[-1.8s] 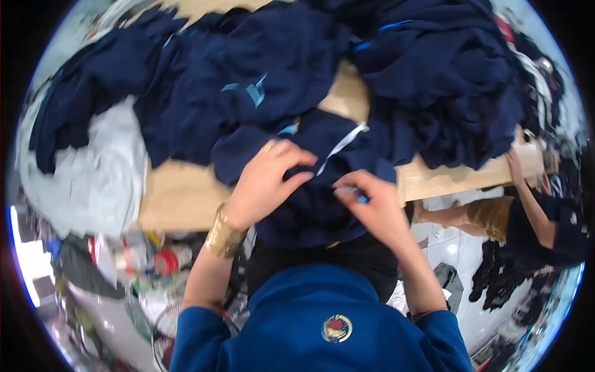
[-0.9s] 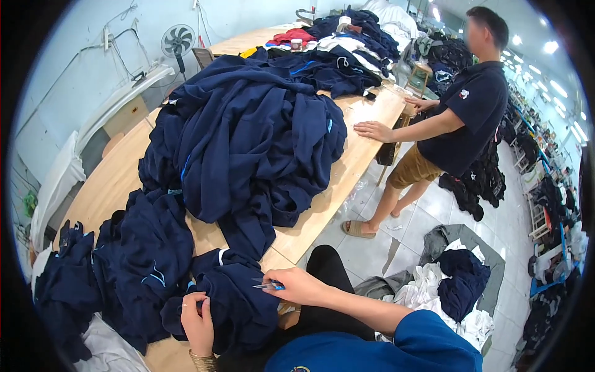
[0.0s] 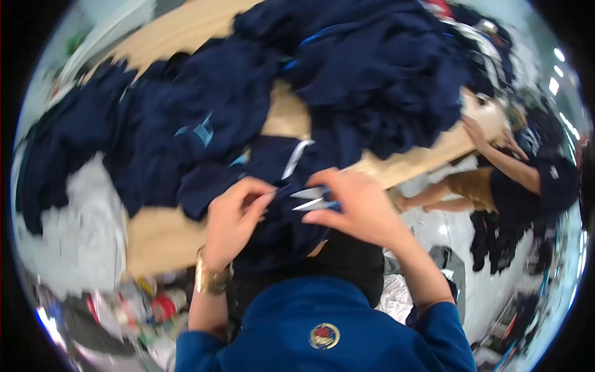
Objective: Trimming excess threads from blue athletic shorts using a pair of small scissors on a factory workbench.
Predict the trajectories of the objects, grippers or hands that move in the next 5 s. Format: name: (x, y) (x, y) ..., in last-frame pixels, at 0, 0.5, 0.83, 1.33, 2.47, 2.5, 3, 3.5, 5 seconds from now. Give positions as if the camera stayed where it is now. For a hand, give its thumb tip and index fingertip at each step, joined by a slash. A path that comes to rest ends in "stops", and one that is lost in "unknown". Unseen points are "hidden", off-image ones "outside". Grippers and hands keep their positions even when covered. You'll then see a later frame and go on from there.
small blue-handled thread snips: (316, 200) (286, 199) (286, 195) (284, 193) (286, 195) (285, 196) (316, 176) (284, 202) (377, 172)
navy shorts with white stripe: (284, 200) (272, 209) (271, 205) (270, 206) (262, 208) (263, 209) (257, 213) (266, 214) (280, 211)
left hand: (267, 196)/(268, 192) (263, 202)/(263, 202) (263, 200)/(263, 200) (263, 201)/(263, 201) (265, 194)/(265, 198) (265, 194)/(265, 198) (204, 230)/(202, 240) (253, 217)/(257, 202) (277, 233)/(269, 222)
right hand: (309, 215)/(316, 186) (290, 205)/(305, 192) (291, 202)/(304, 187) (284, 200)/(302, 184) (287, 201)/(299, 184) (285, 201)/(299, 185) (308, 192)/(316, 171) (288, 213)/(281, 194) (337, 183)/(338, 181)

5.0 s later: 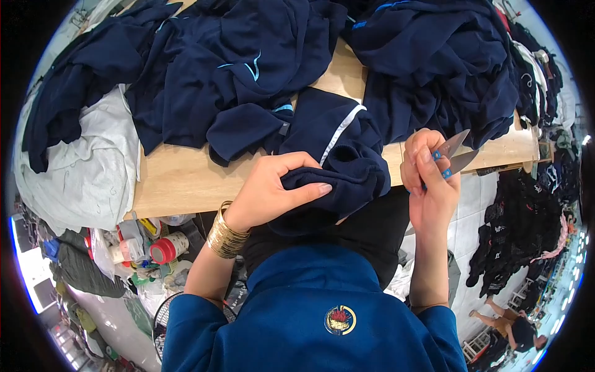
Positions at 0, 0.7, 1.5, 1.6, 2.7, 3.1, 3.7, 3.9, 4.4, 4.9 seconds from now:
small blue-handled thread snips: (450, 157) (404, 196) (375, 192) (375, 192) (419, 184) (465, 161) (396, 164) (434, 177) (473, 166) (439, 158)
navy shorts with white stripe: (335, 167) (340, 170) (342, 171) (341, 171) (349, 175) (344, 168) (334, 172) (338, 162) (344, 157) (334, 165)
left hand: (327, 191)/(319, 177) (342, 193)/(334, 176) (339, 197)/(338, 180) (339, 198)/(338, 180) (336, 194)/(343, 166) (259, 157)/(285, 132) (300, 165)/(344, 146) (271, 150)/(313, 104) (238, 149)/(252, 119) (249, 140)/(275, 139)
right hand: (408, 156)/(409, 154) (375, 201)/(378, 197) (371, 203)/(386, 187) (371, 204)/(386, 187) (387, 182)/(394, 171) (440, 159)/(440, 159) (379, 167)/(385, 145) (402, 165)/(414, 148) (446, 158)/(451, 152) (426, 156)/(426, 145)

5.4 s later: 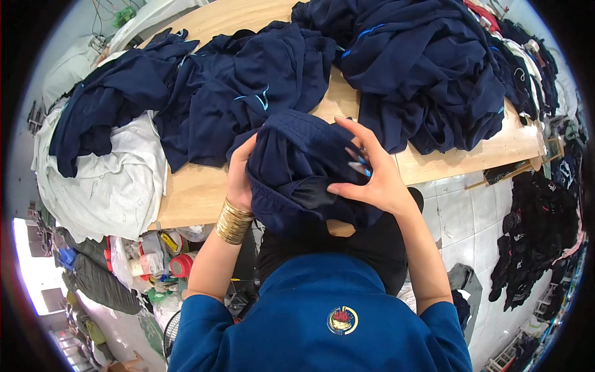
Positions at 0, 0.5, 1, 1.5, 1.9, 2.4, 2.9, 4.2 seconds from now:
small blue-handled thread snips: (361, 162) (406, 154) (471, 131) (360, 163) (399, 146) (421, 159) (409, 190) (475, 52)
navy shorts with white stripe: (307, 172) (316, 181) (347, 166) (312, 189) (311, 192) (329, 187) (317, 176) (121, 23)
left hand: (256, 132)/(281, 128) (237, 143)/(258, 143) (254, 175)/(267, 163) (285, 173)/(306, 160) (277, 160)/(296, 166) (333, 230)/(336, 208) (317, 93)/(333, 79) unknown
right hand: (339, 178)/(337, 132) (378, 169)/(374, 158) (454, 131)/(444, 123) (349, 172)/(341, 150) (368, 158)/(376, 162) (395, 173)/(397, 160) (386, 229)/(386, 206) (453, 46)/(455, 49)

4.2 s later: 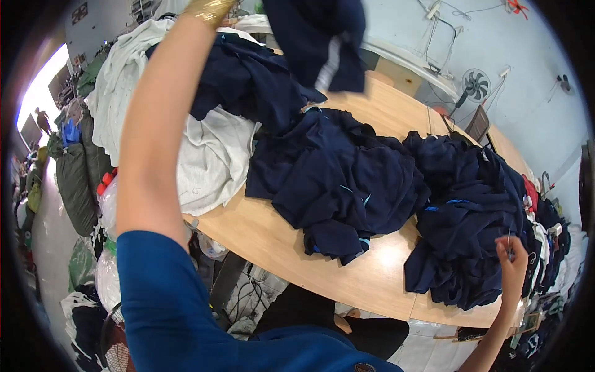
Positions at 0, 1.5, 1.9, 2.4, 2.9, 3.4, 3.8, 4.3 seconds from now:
small blue-handled thread snips: (510, 251) (434, 310) (410, 322) (400, 302) (452, 315) (458, 310) (467, 290) (392, 287)
navy shorts with white stripe: (321, 42) (386, 171) stops
navy shorts with light blue stripe: (339, 186) (391, 255) (366, 267) (367, 264) (386, 270) (383, 268) (382, 262) (359, 272)
left hand: outside (397, 307)/(405, 302) (372, 251)/(377, 247) (386, 216)/(388, 209) (351, 210)/(349, 209) (335, 206)/(336, 205) (340, 202)/(337, 204) (364, 259)/(360, 246)
right hand: (501, 244)/(501, 245) (435, 302)/(432, 293) (400, 317)/(406, 309) (398, 305)/(405, 300) (442, 312)/(451, 309) (446, 308)/(454, 303) (456, 288)/(462, 284) (393, 287)/(395, 274)

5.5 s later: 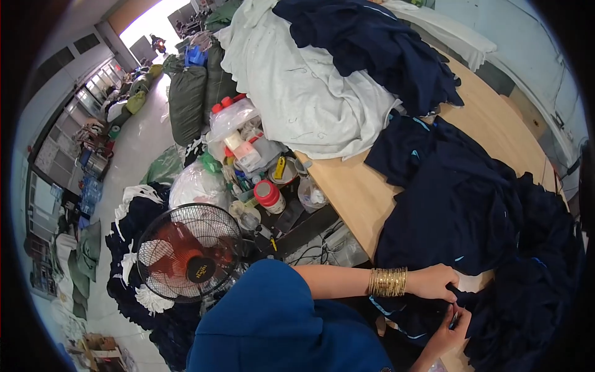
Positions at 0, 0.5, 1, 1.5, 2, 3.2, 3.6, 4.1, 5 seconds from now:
small blue-handled thread snips: (455, 318) (448, 323) (456, 324) (462, 333) (451, 343) (450, 333) (457, 316) (462, 343) (444, 322)
navy shorts with light blue stripe: (442, 265) (442, 267) (443, 265) (441, 268) (441, 281) (432, 271) (436, 261) (438, 267) (440, 292)
right hand: (454, 307)/(456, 309) (453, 320)/(458, 311) (453, 318)/(459, 313) (458, 321)/(461, 322) (448, 327)/(459, 323) (441, 316)/(453, 310) (459, 306)/(461, 309) (453, 330)/(464, 326) (439, 325)/(450, 324)

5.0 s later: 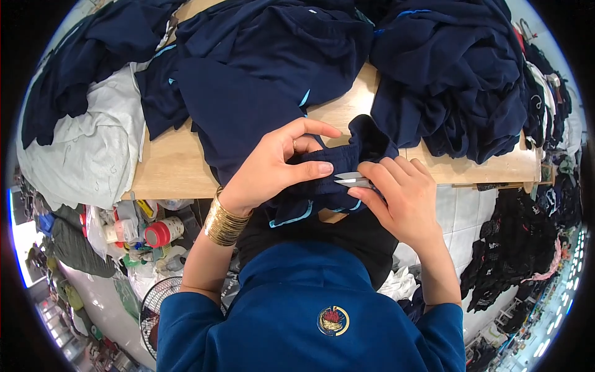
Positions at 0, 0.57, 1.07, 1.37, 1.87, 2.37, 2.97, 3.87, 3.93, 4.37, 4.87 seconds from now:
small blue-handled thread snips: (355, 180) (360, 184) (359, 185) (358, 186) (359, 187) (359, 188) (360, 186) (360, 185) (360, 185) (359, 184) (369, 184)

